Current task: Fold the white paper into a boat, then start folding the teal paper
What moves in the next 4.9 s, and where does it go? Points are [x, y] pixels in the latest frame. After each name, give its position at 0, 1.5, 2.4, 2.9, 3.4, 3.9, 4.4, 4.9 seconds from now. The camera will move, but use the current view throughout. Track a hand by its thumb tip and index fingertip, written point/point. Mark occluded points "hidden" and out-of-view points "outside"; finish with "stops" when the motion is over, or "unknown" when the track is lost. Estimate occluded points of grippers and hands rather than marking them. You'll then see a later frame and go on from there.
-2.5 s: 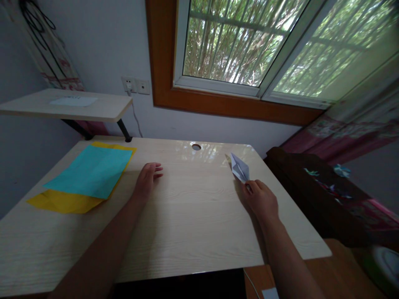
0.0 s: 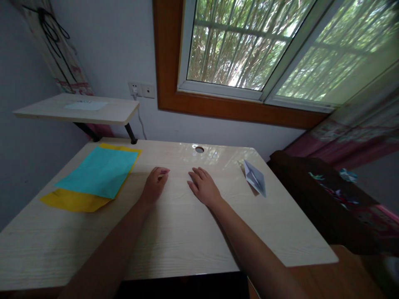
teal paper sheet: [100, 173] [96, 171] [157, 154] [182, 170] [181, 174] stops
left hand: [168, 174]/[169, 172] [129, 166]/[123, 159] [146, 171]/[148, 165] [155, 160]/[154, 162] [160, 167]/[159, 168] [161, 167]/[158, 170] [163, 171]/[162, 170] [163, 174]/[162, 171]
right hand: [190, 183]/[188, 173] [191, 182]/[190, 174] [191, 183]/[189, 174] [212, 168]/[203, 171] [203, 175]/[203, 178] [204, 175]/[204, 177] [206, 175]/[205, 175] [207, 175]/[206, 174]

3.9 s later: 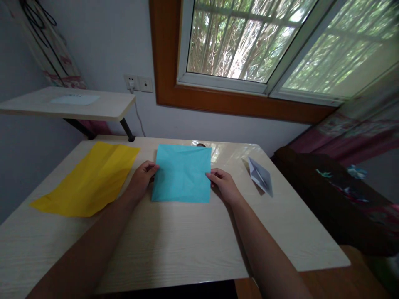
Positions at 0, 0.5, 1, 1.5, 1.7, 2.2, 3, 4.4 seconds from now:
teal paper sheet: [183, 174] [184, 175] [185, 174] [185, 173] [184, 173] [184, 173] [184, 173] [185, 181]

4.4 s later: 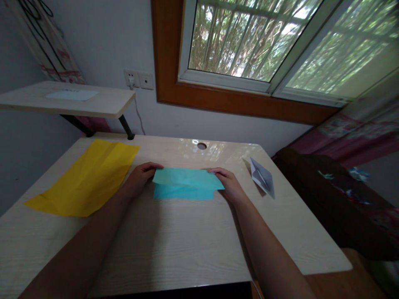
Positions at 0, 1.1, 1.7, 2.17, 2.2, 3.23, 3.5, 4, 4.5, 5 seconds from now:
teal paper sheet: [186, 182] [186, 192] [186, 198] [188, 181] [188, 181] [190, 185] [190, 185] [187, 190] [183, 196] [185, 205]
left hand: [159, 170]/[162, 168] [167, 173]/[161, 156] [169, 171]/[169, 159] [176, 181]/[178, 179] [177, 182]/[178, 181] [180, 186]/[174, 192] [181, 185]/[174, 192] [181, 186]/[177, 192] [176, 177]/[176, 181] [180, 186]/[182, 187]
right hand: [212, 174]/[210, 172] [215, 171]/[209, 170] [190, 194]/[192, 197] [195, 182]/[194, 182] [195, 182]/[194, 182] [192, 184]/[188, 183] [192, 183]/[188, 182] [189, 186]/[186, 186] [188, 192]/[186, 195] [191, 183]/[187, 183]

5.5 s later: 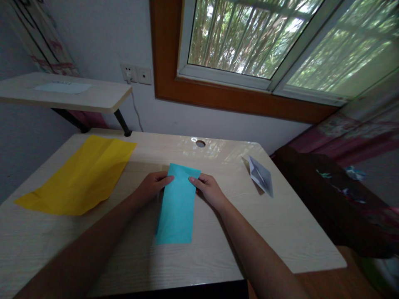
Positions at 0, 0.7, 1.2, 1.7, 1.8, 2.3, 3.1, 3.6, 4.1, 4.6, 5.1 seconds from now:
teal paper sheet: [179, 202] [181, 208] [185, 195] [185, 183] [187, 178] [185, 169] [183, 161] [183, 157] [185, 160] [182, 162] [183, 170]
left hand: [174, 178]/[175, 183] [174, 177]/[171, 184] [179, 188]/[174, 192] [176, 178]/[172, 181] [179, 183]/[176, 184] [178, 182]/[172, 186] [172, 173]/[169, 175] [176, 179]/[173, 172] [177, 180]/[174, 171] [175, 177]/[173, 171] [180, 186]/[181, 174]
right hand: [191, 179]/[189, 185] [194, 173]/[197, 185] [200, 169]/[201, 179] [190, 179]/[188, 179] [192, 176]/[190, 176] [189, 182]/[187, 177] [187, 186]/[189, 178] [187, 188]/[189, 172] [185, 191]/[187, 174] [186, 192]/[186, 176] [190, 179]/[188, 182]

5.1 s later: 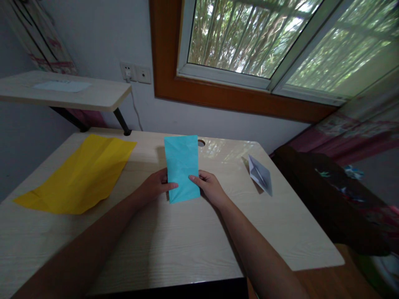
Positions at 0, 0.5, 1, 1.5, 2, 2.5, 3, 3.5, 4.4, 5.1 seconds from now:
teal paper sheet: [183, 169] [181, 184] [180, 197] [185, 209] [183, 206] [183, 206] [182, 193] [181, 184] [178, 178] [163, 164]
left hand: [179, 185]/[181, 173] [176, 182]/[176, 183] [174, 175]/[175, 178] [179, 186]/[177, 193] [175, 176]/[175, 184] [174, 175]/[173, 183] [168, 168]/[170, 173] [164, 165]/[165, 171] [174, 176]/[168, 183] [161, 163]/[161, 162]
right hand: [190, 178]/[188, 181] [188, 182]/[185, 182] [186, 186]/[182, 188] [191, 176]/[190, 183] [195, 172]/[199, 183] [197, 171]/[197, 179] [186, 185]/[189, 179] [190, 177]/[192, 175] [192, 175]/[195, 168] [186, 187]/[185, 169]

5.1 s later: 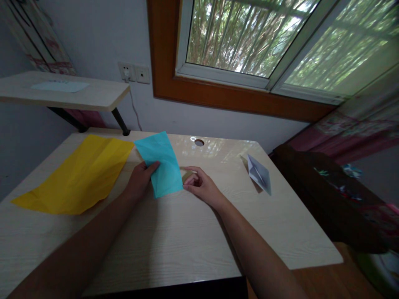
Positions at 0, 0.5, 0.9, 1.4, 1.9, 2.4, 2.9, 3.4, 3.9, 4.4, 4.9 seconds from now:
teal paper sheet: [161, 164] [173, 180] [183, 172] [182, 167] [179, 179] [182, 178] [190, 166] [177, 171] [181, 179] [181, 183] [181, 183]
left hand: [160, 163]/[160, 162] [171, 174]/[172, 170] [165, 174]/[167, 159] [176, 183]/[176, 181] [173, 179]/[171, 162] [173, 177]/[173, 168] [169, 169]/[167, 170] [172, 173]/[174, 169] [174, 178]/[177, 165] [173, 177]/[176, 162] [174, 179]/[176, 161]
right hand: [185, 187]/[184, 169] [187, 183]/[182, 172] [193, 177]/[188, 174] [190, 178]/[188, 183] [185, 183]/[185, 183] [191, 175]/[191, 180] [201, 174]/[193, 168] [180, 196]/[171, 191] [187, 179]/[189, 163] [184, 182]/[184, 167] [183, 183]/[183, 166]

